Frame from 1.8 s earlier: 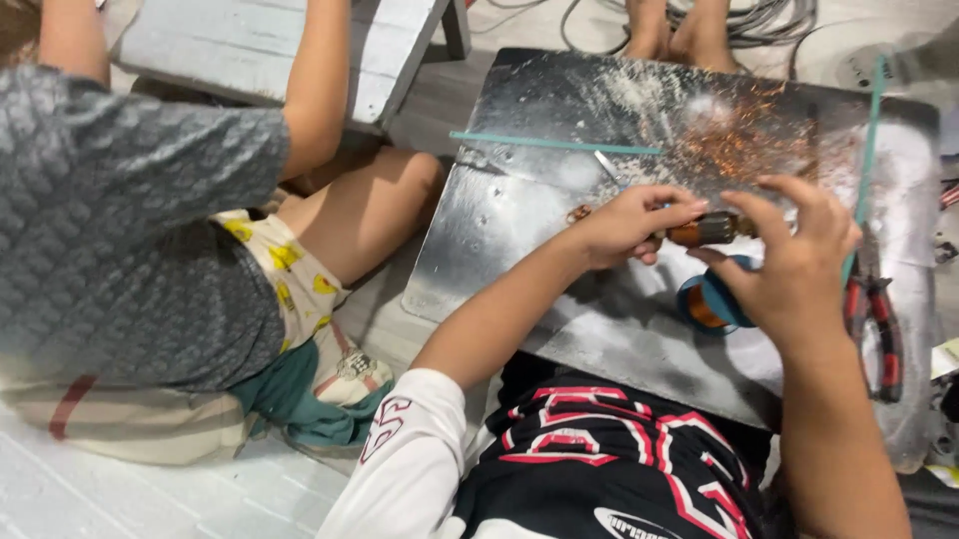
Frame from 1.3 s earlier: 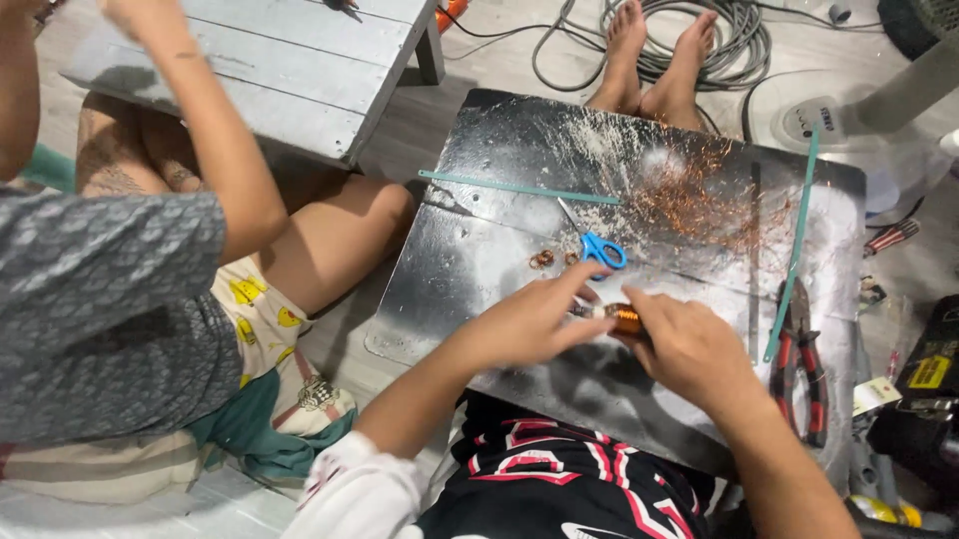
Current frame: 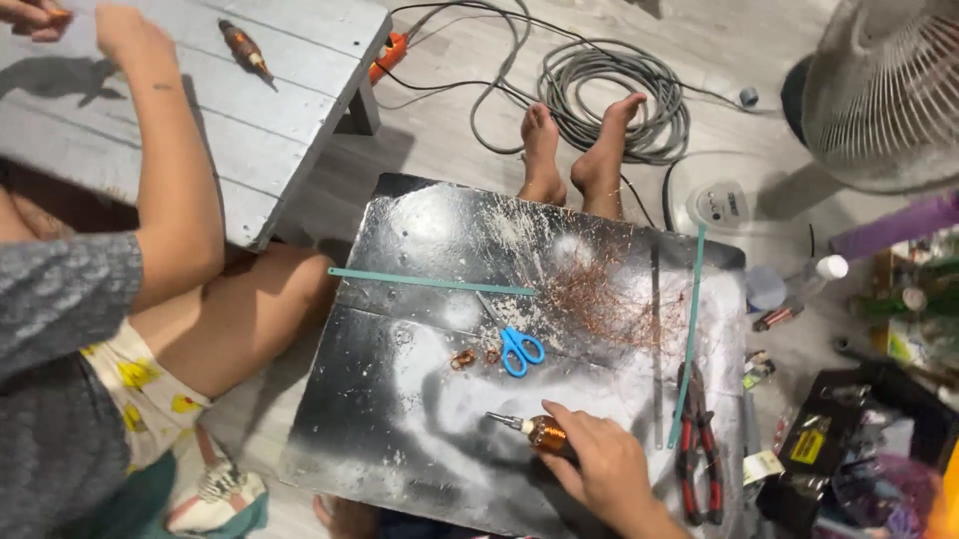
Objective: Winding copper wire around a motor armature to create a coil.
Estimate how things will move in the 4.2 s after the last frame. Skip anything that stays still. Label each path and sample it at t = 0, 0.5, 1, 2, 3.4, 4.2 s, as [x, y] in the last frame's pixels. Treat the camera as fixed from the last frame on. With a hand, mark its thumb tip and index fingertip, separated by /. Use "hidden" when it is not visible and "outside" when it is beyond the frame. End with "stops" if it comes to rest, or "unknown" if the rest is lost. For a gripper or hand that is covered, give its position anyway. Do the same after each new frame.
copper-wound motor armature: [556, 437] [576, 419] [535, 470] [570, 451] [576, 464] [558, 430]
right hand: [543, 453]/[549, 401] [563, 439]/[566, 385] [520, 488]/[527, 438] [548, 464]/[568, 428] [552, 460]/[581, 404] [559, 428]/[573, 364]

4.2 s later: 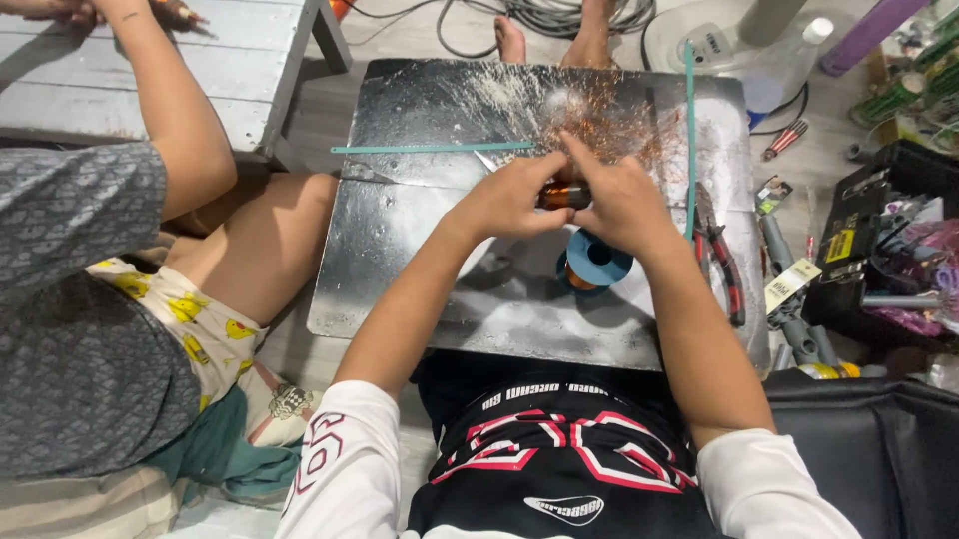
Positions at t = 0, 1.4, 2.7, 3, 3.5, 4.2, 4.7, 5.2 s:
copper-wound motor armature: [566, 196] [554, 182] [570, 199] [567, 191] [539, 156] [494, 134] [454, 116] [456, 86]
blue spool of copper wire: [593, 262] [593, 262] [593, 262] [593, 262] [556, 209] [570, 203] [581, 226] [606, 248]
left hand: [574, 211]/[570, 183] [544, 165]/[558, 178] [548, 173]/[548, 187] [571, 209]/[567, 179] [531, 160]/[542, 153] [472, 137]/[500, 131] [432, 121]/[468, 114] [428, 91]/[469, 74]
right hand: [569, 210]/[569, 132] [550, 209]/[597, 130] [544, 219]/[562, 177] [551, 205]/[562, 170] [556, 226]/[557, 211] [567, 204]/[585, 212] [583, 191]/[595, 174] [610, 209]/[620, 201]

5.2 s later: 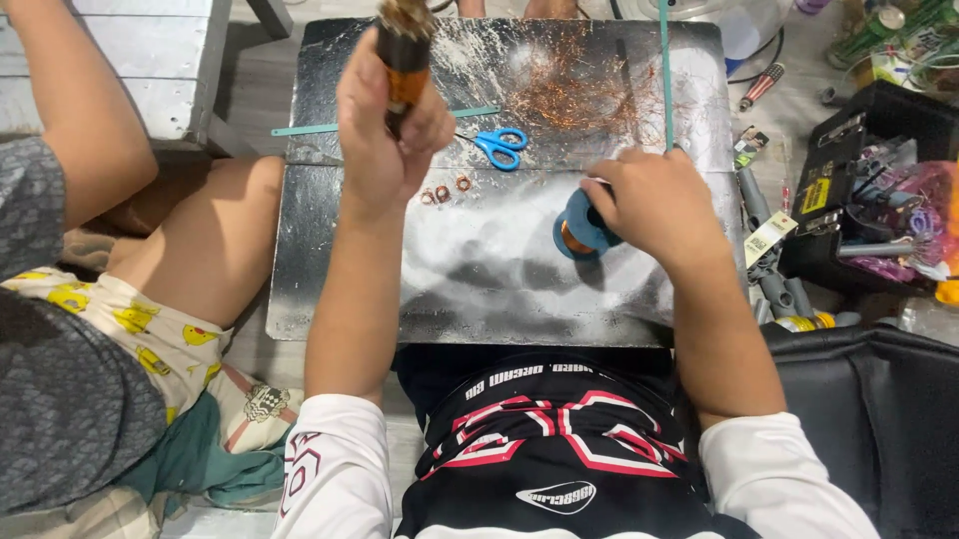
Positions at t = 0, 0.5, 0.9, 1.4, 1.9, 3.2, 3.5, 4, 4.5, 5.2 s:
copper-wound motor armature: [405, 57] [380, 30] [366, 31] [393, 31] [380, 10] [434, 37] [453, 57] [480, 79] [464, 114] [477, 110]
blue spool of copper wire: [586, 223] [602, 235] [602, 235] [602, 235] [588, 241] [613, 245] stops
left hand: [371, 64]/[419, 41] [338, 37]/[383, 19] [321, 36]/[372, 29] [348, 22]/[408, 51] [329, 15]/[395, 21] [411, 44]/[435, 52] [429, 52]/[477, 65] [454, 57]/[508, 72] [445, 82]/[486, 93] [455, 85]/[498, 73]
right hand: [588, 182]/[598, 173] [659, 179]/[651, 157] [655, 231]/[655, 196] [657, 211]/[672, 98] [616, 272]/[571, 205] [491, 69]/[526, 103] [493, 86]/[534, 121] [511, 97]/[551, 125] [488, 120]/[526, 142] [492, 113]/[512, 141]

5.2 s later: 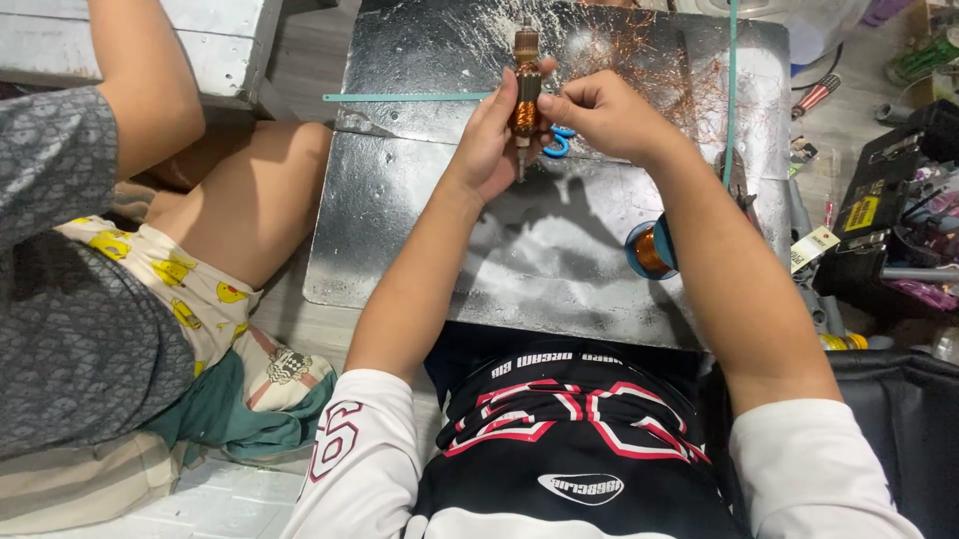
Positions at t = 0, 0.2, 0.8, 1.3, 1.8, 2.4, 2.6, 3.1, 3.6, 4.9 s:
copper-wound motor armature: [526, 99] [517, 90] [521, 102] [522, 104] [525, 114] [532, 126] [532, 130] [541, 145] [543, 147] [554, 157]
left hand: [508, 72]/[550, 63] [492, 63]/[530, 70] [521, 75]/[534, 80] [506, 72]/[534, 75] [514, 70]/[537, 95] [525, 79]/[545, 107] [526, 84]/[541, 122] [549, 112]/[557, 142] [540, 103]/[560, 120] [552, 106]/[567, 138]
right hand: [541, 103]/[557, 133] [536, 100]/[564, 126] [542, 109]/[559, 129] [541, 116]/[550, 133] [545, 133]/[550, 154] [550, 149]/[570, 175] [546, 160]/[573, 187] [553, 176]/[577, 199] [552, 183]/[575, 205] [572, 180]/[583, 212]

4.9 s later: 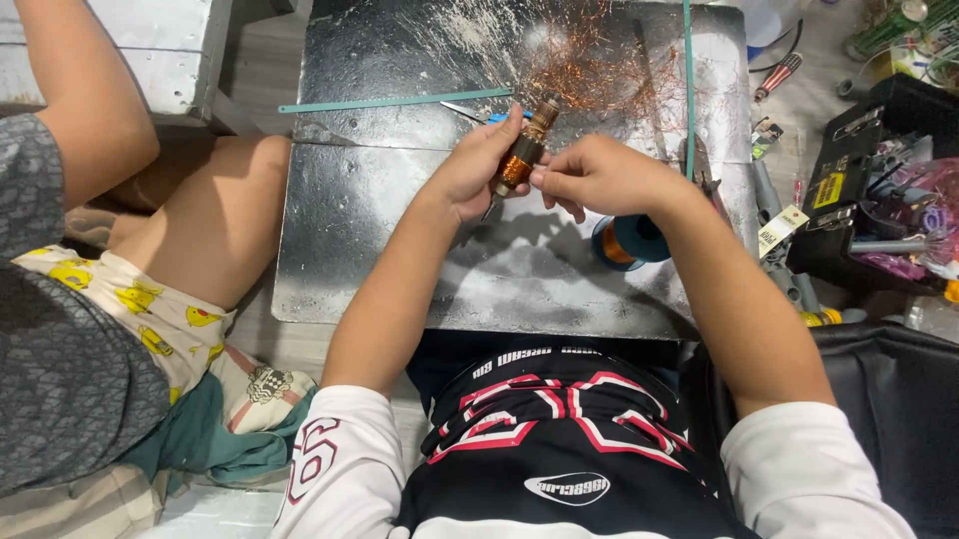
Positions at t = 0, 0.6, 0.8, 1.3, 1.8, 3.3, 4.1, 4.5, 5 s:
copper-wound motor armature: [523, 156] [529, 146] [537, 149] [542, 146] [544, 144] [561, 164] [557, 169] [564, 174] [575, 176]
left hand: [517, 104]/[535, 136] [533, 134]/[540, 130] [535, 129]/[550, 124] [534, 144]/[555, 122] [524, 132]/[551, 116] [548, 143]/[570, 137] [550, 145]/[562, 160] [556, 148]/[566, 174] [568, 174]/[561, 174]
right hand: [540, 180]/[554, 212] [559, 188]/[553, 181] [568, 190]/[563, 171] [570, 187]/[553, 164] [575, 180]/[558, 163] [575, 199]/[598, 213] [565, 200]/[591, 206] [565, 200]/[590, 203] [568, 199]/[597, 208]

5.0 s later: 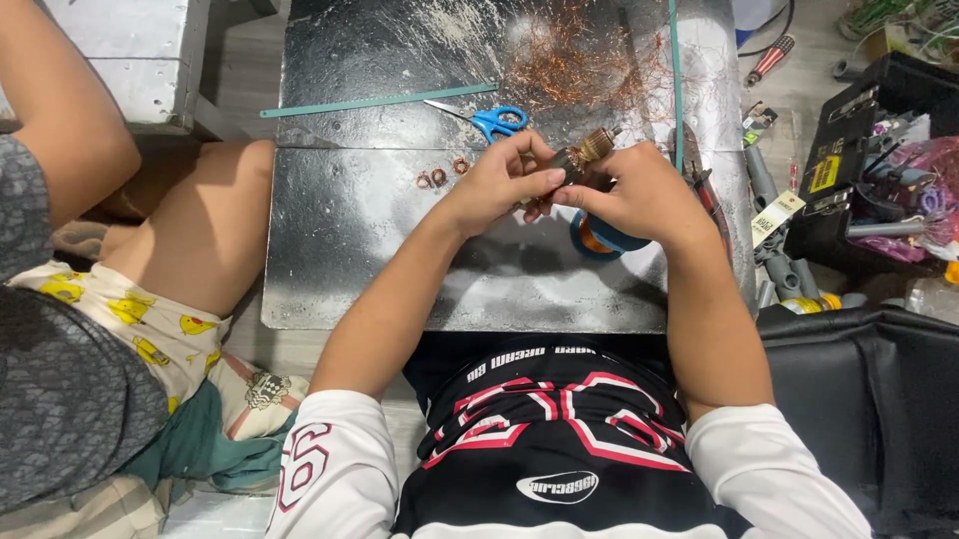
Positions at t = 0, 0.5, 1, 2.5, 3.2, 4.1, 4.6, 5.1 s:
copper-wound motor armature: [563, 169] [563, 180] [565, 177] [547, 178] [548, 180] [550, 180] [551, 186] [556, 176]
left hand: [556, 167]/[549, 168] [553, 157]/[566, 174] [559, 180]/[561, 173] [537, 178]/[537, 168] [547, 183]/[542, 172] [542, 149]/[561, 171] [529, 131]/[550, 170] [538, 190]/[543, 180]
right hand: [556, 193]/[587, 201] [559, 201]/[588, 204] [558, 204]/[584, 200] [544, 201]/[549, 153] [541, 200]/[554, 146] [537, 211]/[549, 151] [541, 209]/[555, 169] [541, 199]/[558, 161]

